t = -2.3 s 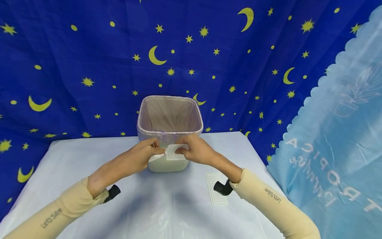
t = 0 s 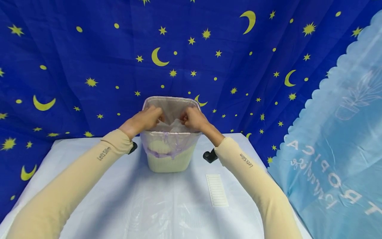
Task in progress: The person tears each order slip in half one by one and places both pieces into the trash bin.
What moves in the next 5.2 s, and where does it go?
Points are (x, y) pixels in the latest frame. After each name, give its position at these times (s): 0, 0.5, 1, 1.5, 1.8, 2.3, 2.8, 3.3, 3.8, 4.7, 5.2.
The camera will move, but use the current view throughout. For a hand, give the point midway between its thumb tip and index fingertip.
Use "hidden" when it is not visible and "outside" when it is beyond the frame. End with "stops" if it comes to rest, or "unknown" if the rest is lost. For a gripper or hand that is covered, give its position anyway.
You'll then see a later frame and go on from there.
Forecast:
white paper order slip: (217, 191) (217, 191) (217, 191) (217, 191) (217, 191) (217, 191) (217, 191) (217, 191) (217, 191) (210, 199) (195, 198)
left hand: (157, 121) (160, 122) (165, 122) (183, 136) (199, 156) (217, 171) (222, 179) (222, 187) (220, 192) (211, 195) (201, 193)
right hand: (181, 122) (180, 124) (176, 122) (189, 138) (204, 149) (217, 170) (221, 181) (219, 188) (217, 192) (216, 197) (205, 192)

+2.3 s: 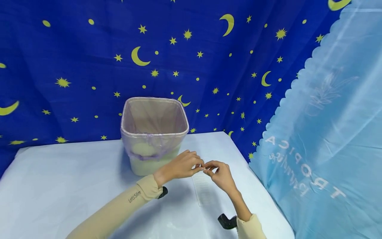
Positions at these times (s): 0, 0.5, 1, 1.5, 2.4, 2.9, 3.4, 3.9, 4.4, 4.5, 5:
white paper order slip: (204, 190) (204, 190) (204, 190) (204, 190) (197, 198) (182, 198) (167, 202) (160, 200) (155, 187) (154, 184) (154, 180)
left hand: (202, 170) (207, 178) (207, 186) (205, 191) (197, 194) (187, 193) (168, 196) (157, 193) (151, 183) (150, 181) (148, 177)
right hand: (202, 169) (207, 179) (204, 187) (202, 191) (202, 196) (191, 192) (170, 194) (159, 191) (159, 180) (159, 177) (159, 171)

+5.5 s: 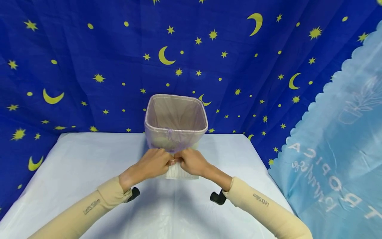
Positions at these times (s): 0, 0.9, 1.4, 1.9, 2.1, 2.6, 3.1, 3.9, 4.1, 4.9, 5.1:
white paper order slip: (177, 171) (177, 173) (173, 169) (172, 169) (172, 171) (178, 167) (175, 164) (179, 162) stops

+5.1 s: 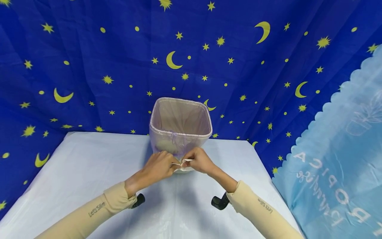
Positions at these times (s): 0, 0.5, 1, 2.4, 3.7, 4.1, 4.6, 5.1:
white paper order slip: (183, 166) (184, 165) (185, 165) (181, 151) (182, 119) (180, 121) (180, 123) (180, 125)
left hand: (179, 167) (178, 167) (179, 167) (171, 149) (171, 112) (170, 114) (172, 117) (169, 119)
right hand: (182, 166) (183, 164) (185, 163) (187, 148) (192, 113) (188, 115) (187, 117) (188, 119)

